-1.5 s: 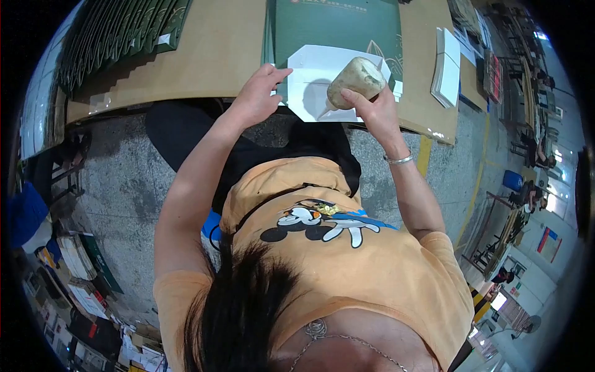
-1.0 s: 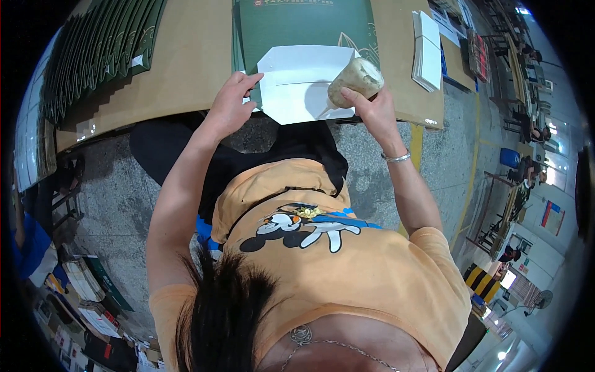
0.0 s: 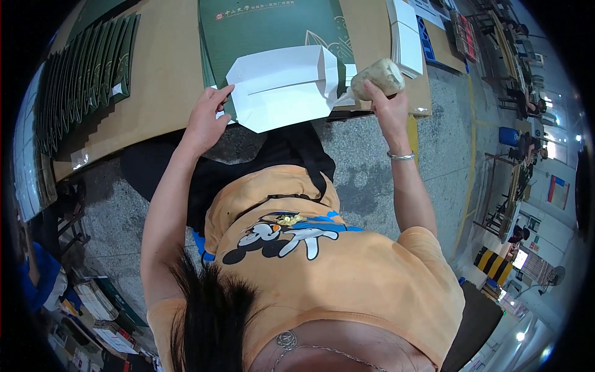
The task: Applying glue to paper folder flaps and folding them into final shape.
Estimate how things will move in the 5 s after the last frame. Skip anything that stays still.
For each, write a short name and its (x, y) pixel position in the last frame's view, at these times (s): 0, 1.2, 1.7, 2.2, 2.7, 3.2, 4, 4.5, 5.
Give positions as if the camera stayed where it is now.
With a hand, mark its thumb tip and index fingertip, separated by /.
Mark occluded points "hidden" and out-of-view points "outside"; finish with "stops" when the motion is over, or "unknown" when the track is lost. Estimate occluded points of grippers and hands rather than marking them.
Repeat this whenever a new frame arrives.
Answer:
glue squeeze bottle: (376, 80) (386, 47) (376, 33) (383, 33) (390, 79) stops
small dark creasing block: hidden hidden hidden hidden hidden (348, 68) hidden hidden (340, 83)
left hand: (226, 117)/(234, 87) (226, 117)/(233, 88) (227, 116)/(234, 88) (227, 117)/(235, 88) (233, 94)/(223, 69) (238, 93)/(242, 74) (254, 112)/(253, 105) (283, 135)/(264, 97) (273, 100)/(268, 93)
right hand: (364, 83)/(377, 72) (379, 48)/(379, 53) (362, 36)/(376, 32) (375, 31)/(380, 34) (385, 70)/(394, 71) (344, 74)/(341, 62) (355, 114)/(338, 85) (337, 127)/(337, 85) (327, 97)/(335, 75)

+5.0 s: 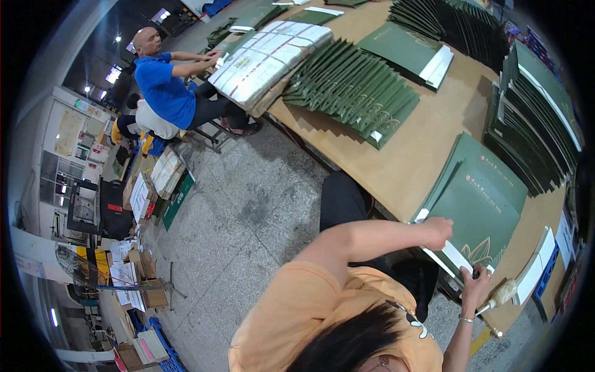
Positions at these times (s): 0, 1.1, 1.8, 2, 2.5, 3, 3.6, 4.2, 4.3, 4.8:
green paper bag with folded base: (470, 226) (466, 178) (420, 129) (408, 123) stops
small dark creasing block: (476, 273) (495, 215) hidden hidden hidden (476, 188) (476, 158) (478, 151) (480, 153) hidden
left hand: (438, 249)/(440, 242) (404, 147)/(407, 132) (389, 136)/(394, 127) (388, 135)/(395, 126) (434, 214)/(435, 195) (433, 219)/(433, 197) (437, 219)/(435, 197) stops
right hand: (462, 276)/(478, 266) (479, 218)/(504, 213) (399, 148)/(419, 150) (392, 136)/(402, 140) (473, 224)/(485, 221) (473, 190)/(480, 185) (470, 162)/(478, 152) (476, 156)/(483, 146) (478, 158)/(485, 148) (478, 162)/(487, 150)

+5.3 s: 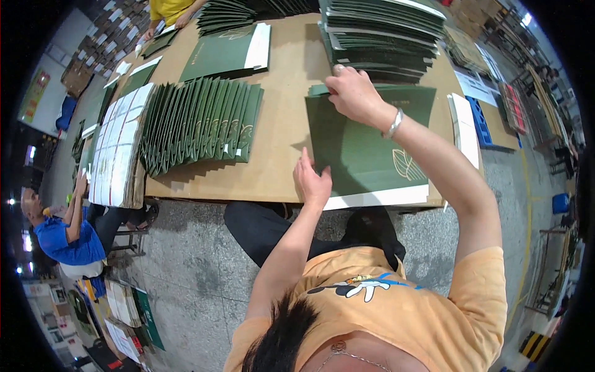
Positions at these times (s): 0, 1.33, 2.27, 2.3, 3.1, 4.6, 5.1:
green paper bag with white edge: (370, 144) (347, 140) (357, 185) (357, 186) (354, 178) (373, 172) (370, 173)
left hand: (328, 168)/(307, 150) (334, 156)/(252, 117) (319, 169)/(309, 149) (320, 170)/(309, 150) (328, 185)/(288, 161) (335, 154)/(317, 146) (331, 157)/(319, 146)
right hand: (337, 95)/(334, 91) (294, 44)/(303, 55) (296, 104)/(315, 108) (297, 106)/(316, 110) (312, 111)/(332, 114) (324, 117)/(324, 113) (321, 121)/(317, 122)

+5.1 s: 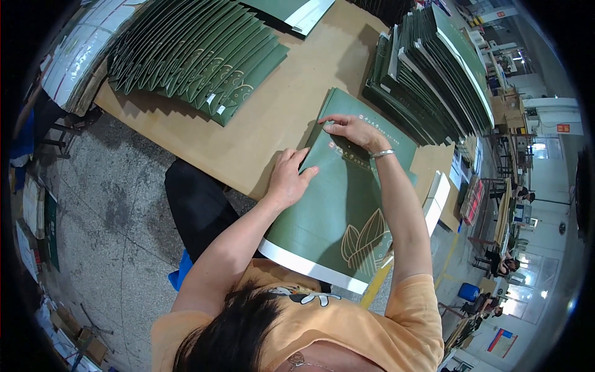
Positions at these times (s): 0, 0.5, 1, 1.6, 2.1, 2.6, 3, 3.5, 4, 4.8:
small dark creasing block: (340, 126) (336, 127) (332, 127) (333, 130) (326, 125) (328, 130) hidden hidden hidden hidden
left hand: (314, 168)/(307, 149) (320, 168)/(308, 144) (320, 160)/(309, 152) (289, 206)/(284, 207) (300, 178)/(289, 176) (288, 214)/(273, 216) (284, 218)/(275, 219) (303, 190)/(300, 172) (323, 168)/(312, 145) (324, 157)/(317, 131)
right hand: (325, 128)/(319, 124) (327, 128)/(321, 124) (318, 137)/(321, 129) (322, 135)/(336, 120) (318, 131)/(331, 118) (321, 133)/(333, 121) (321, 133)/(332, 121) (313, 133)/(329, 121) (400, 149)/(409, 154) (400, 128)/(386, 140)

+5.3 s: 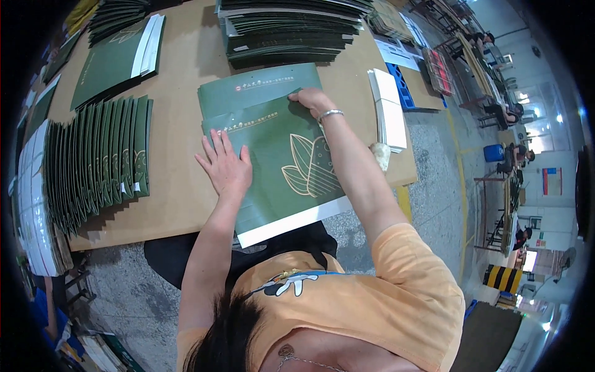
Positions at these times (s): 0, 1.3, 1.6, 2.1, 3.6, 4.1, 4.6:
green paper bag with white edge: (281, 163) (287, 155) (279, 185) (282, 181) (284, 184) (281, 180) (279, 178)
left hand: (242, 148)/(219, 132) (215, 169)/(222, 153) (211, 198)/(215, 182) (264, 180)/(218, 160) (253, 170)/(228, 161) (248, 148)/(235, 146) (248, 154)/(239, 157)
right hand: (285, 94)/(291, 98) (254, 209)/(253, 161) (274, 188)/(271, 174) (246, 111)/(255, 108) (235, 118)/(246, 122) (237, 115)/(234, 115) (238, 122)/(239, 121)

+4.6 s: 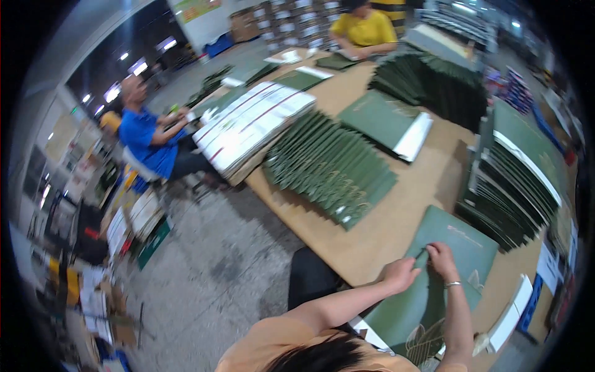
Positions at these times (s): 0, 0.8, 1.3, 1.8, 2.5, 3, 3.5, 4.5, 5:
green paper bag with white edge: (418, 305) (421, 303) (415, 306) (416, 307) (414, 310) (422, 310) (411, 308) (470, 230) (428, 291)
small dark creasing block: hidden (433, 248) (433, 249) (430, 249) (422, 250) hidden hidden (505, 288) (460, 306)
left hand: (421, 273)/(412, 269) (387, 298)/(378, 299) (378, 306)/(368, 310) (375, 307)/(369, 314) (379, 300)/(371, 296) (401, 303)/(398, 276) (364, 303)/(358, 297) (388, 242)/(390, 215) (427, 261)/(426, 235)
right hand: (431, 248)/(431, 247) (428, 248)/(437, 242) (429, 250)/(439, 243) (425, 252)/(436, 245) (415, 245)/(437, 242) (406, 244)/(430, 239) (406, 240)/(430, 236) (504, 283)/(509, 268) (456, 303)/(464, 297)

